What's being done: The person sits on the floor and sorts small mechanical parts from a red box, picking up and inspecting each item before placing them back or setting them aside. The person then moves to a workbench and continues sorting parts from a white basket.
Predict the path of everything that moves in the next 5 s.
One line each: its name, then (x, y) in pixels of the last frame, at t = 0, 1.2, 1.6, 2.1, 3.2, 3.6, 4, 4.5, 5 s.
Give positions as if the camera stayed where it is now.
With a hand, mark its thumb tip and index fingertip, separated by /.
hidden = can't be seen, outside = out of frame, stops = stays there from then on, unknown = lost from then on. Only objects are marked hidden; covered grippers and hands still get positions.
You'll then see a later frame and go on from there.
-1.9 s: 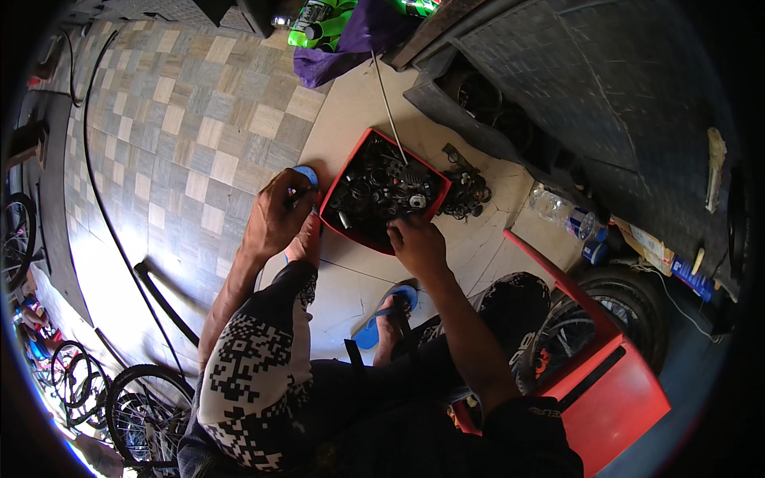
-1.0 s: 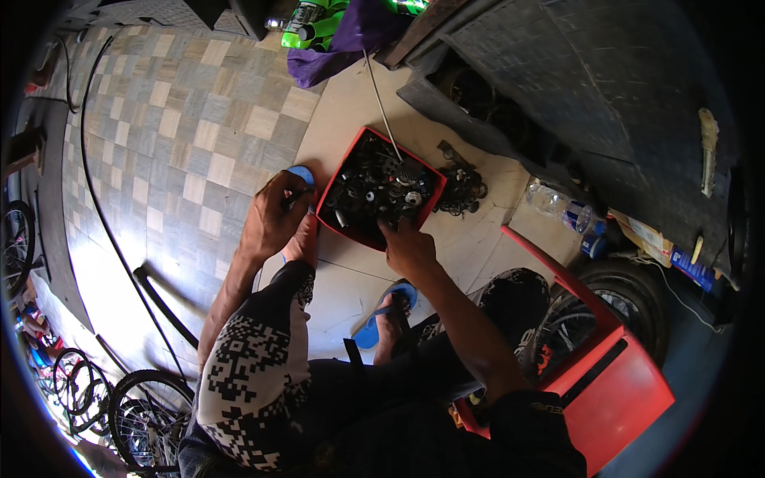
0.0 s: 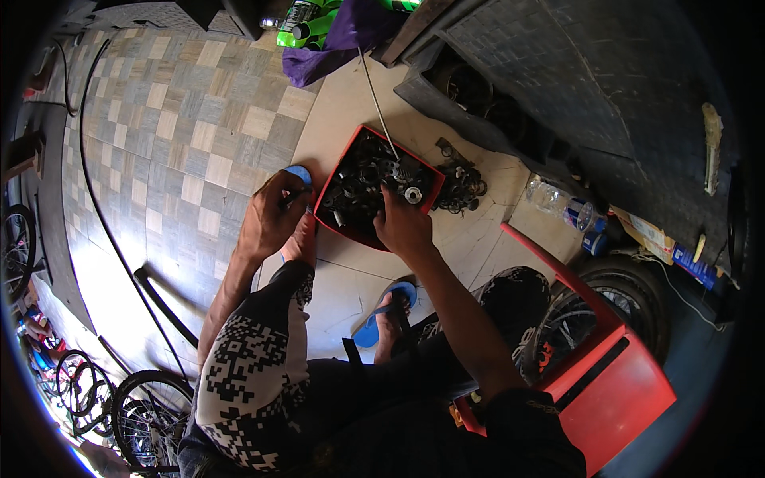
right hand: (378, 216)/(385, 194) (386, 207)/(383, 215) (372, 215)/(375, 222) (381, 229)/(382, 223) (368, 229)/(351, 209) (395, 234)/(381, 218) (402, 235)/(396, 219) (393, 242)/(382, 217) (380, 229)/(379, 215)

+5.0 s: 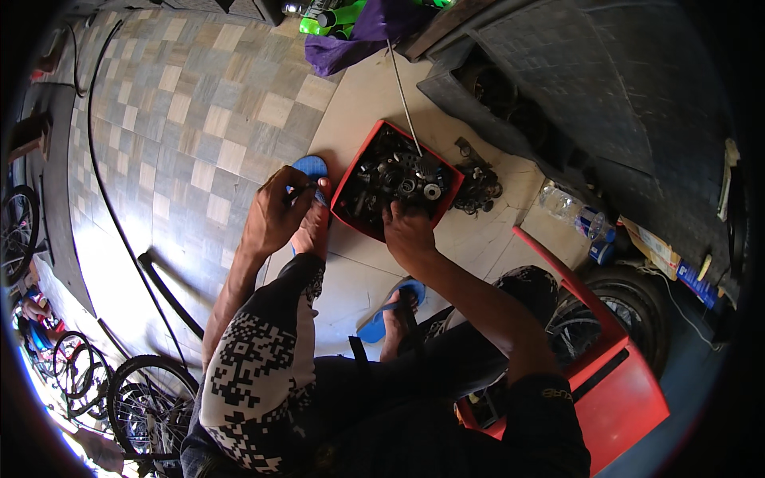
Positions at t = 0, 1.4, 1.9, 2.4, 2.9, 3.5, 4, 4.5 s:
black metal linkage bracket with bearings: (298, 194) (298, 192) (316, 213) (326, 217) (325, 217) (326, 220) (325, 220) (321, 215)
dark sealed ball bearing: hidden (388, 210) (390, 220) (378, 224) (358, 223) (357, 228) (361, 226) (359, 212)
left hand: (309, 192)/(303, 183) (318, 194)/(314, 186) (335, 212)/(336, 203) (340, 225)/(345, 214) (341, 232)/(348, 220) (341, 230)/(352, 222) (346, 237)/(354, 218) (347, 227)/(346, 211)
right hand: (394, 226)/(393, 210) (390, 221)/(387, 194) (386, 240)/(390, 203) (374, 246)/(379, 208) (356, 243)/(360, 209) (357, 246)/(362, 212) (366, 243)/(359, 208) (367, 222)/(369, 203)

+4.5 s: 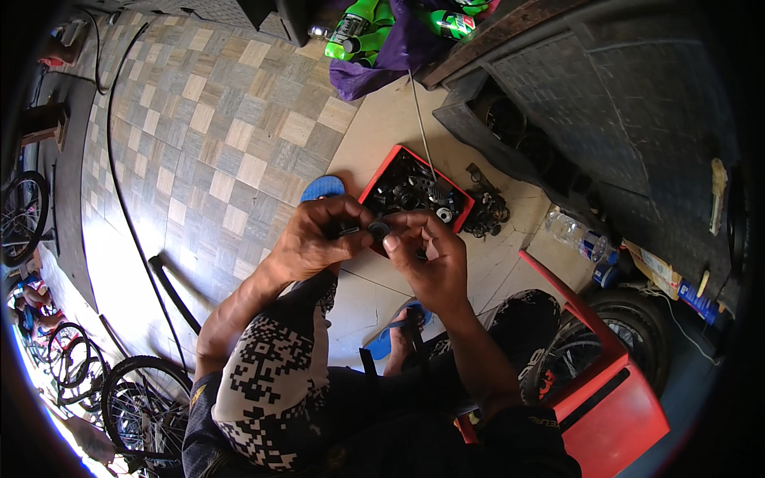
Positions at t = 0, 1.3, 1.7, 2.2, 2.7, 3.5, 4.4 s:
black metal linkage bracket with bearings: (343, 232) (347, 226) (347, 223) (317, 212) (310, 209) stops
dark sealed ball bearing: (379, 231) (376, 220) (384, 220) (450, 220) hidden hidden hidden
left hand: (366, 243)/(366, 229) (368, 225)/(370, 214) (371, 235)/(371, 220) (329, 215)/(326, 209) (319, 209)/(315, 205) stops
right hand: (386, 240)/(389, 222) (385, 233)/(388, 216) (386, 233)/(392, 218) (446, 223)/(454, 216) (387, 239)/(380, 227) (384, 243)/(367, 223) (388, 246)/(378, 236)

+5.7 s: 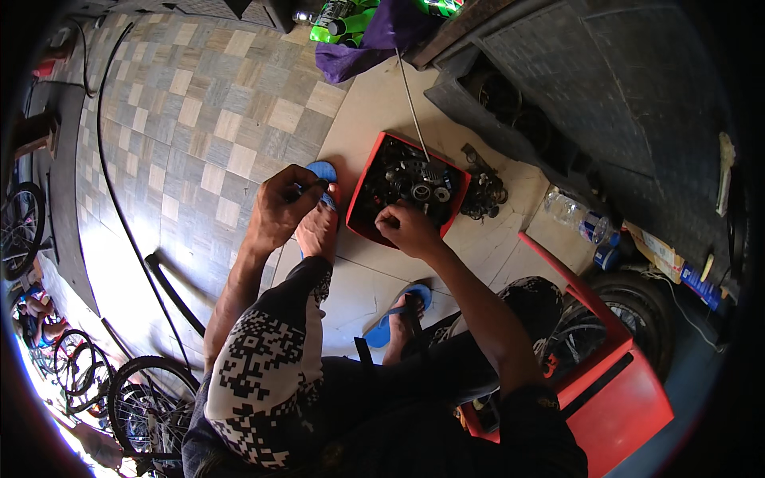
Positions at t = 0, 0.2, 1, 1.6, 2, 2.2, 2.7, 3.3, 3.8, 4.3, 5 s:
black metal linkage bracket with bearings: (305, 191) (309, 191) (328, 215) (328, 224) (328, 224) (324, 219) (326, 215) (325, 210) (330, 214) (327, 209) (325, 209)
left hand: (318, 190)/(315, 185) (325, 189)/(322, 184) (340, 216)/(339, 205) (337, 212)/(339, 204) (336, 209)/(338, 200) (335, 205)/(335, 197) (296, 167)/(306, 175) (297, 167)/(303, 175) (312, 184)/(318, 177) stops
right hand: (380, 224)/(382, 220) (383, 226)/(388, 223) (387, 228)/(381, 223) (391, 235)/(385, 224) (380, 232)/(380, 226) (385, 234)/(394, 227) (399, 202)/(399, 175) (380, 245)/(370, 226) (388, 202)/(386, 178) (396, 214)/(392, 193) (392, 215)/(390, 205)

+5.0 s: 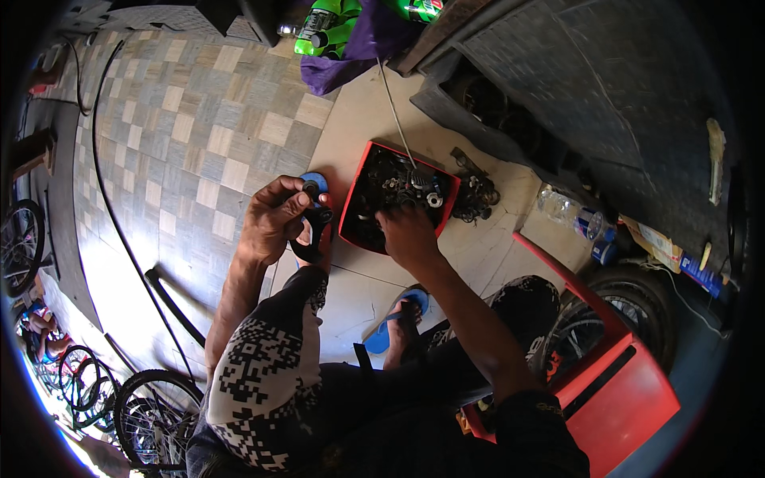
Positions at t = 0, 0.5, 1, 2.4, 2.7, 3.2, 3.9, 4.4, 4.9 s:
right hand: (384, 223)/(382, 213) (389, 203)/(384, 189) (382, 187)/(385, 173) (377, 193)/(379, 176) (372, 194)/(375, 184) (365, 217)/(370, 202) (380, 201)/(381, 179) (381, 220)/(383, 215) (378, 211)/(379, 211)

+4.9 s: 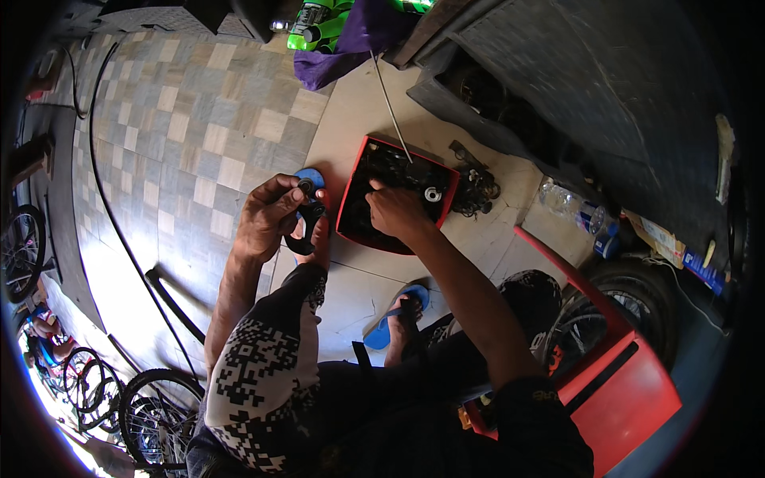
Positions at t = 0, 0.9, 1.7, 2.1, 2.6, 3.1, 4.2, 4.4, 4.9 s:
small steel ball bearing: hidden (388, 197) (396, 212) (398, 209) (395, 226) (393, 226) (400, 213) (429, 217) (428, 219)
left hand: (298, 190)/(300, 186) (297, 191)/(300, 188) (298, 190)/(300, 186) (297, 192)/(300, 189) (299, 191)/(302, 188) (296, 192)/(300, 189) (298, 190)/(302, 188) (298, 190)/(304, 189) (313, 211)/(313, 203)
right hand: (377, 206)/(378, 206) (394, 213)/(390, 180) (395, 227)/(396, 198) (397, 224)/(399, 201) (394, 227)/(396, 228) (389, 226)/(392, 232) (406, 212)/(398, 220) (445, 204)/(431, 222) (447, 216)/(430, 225)

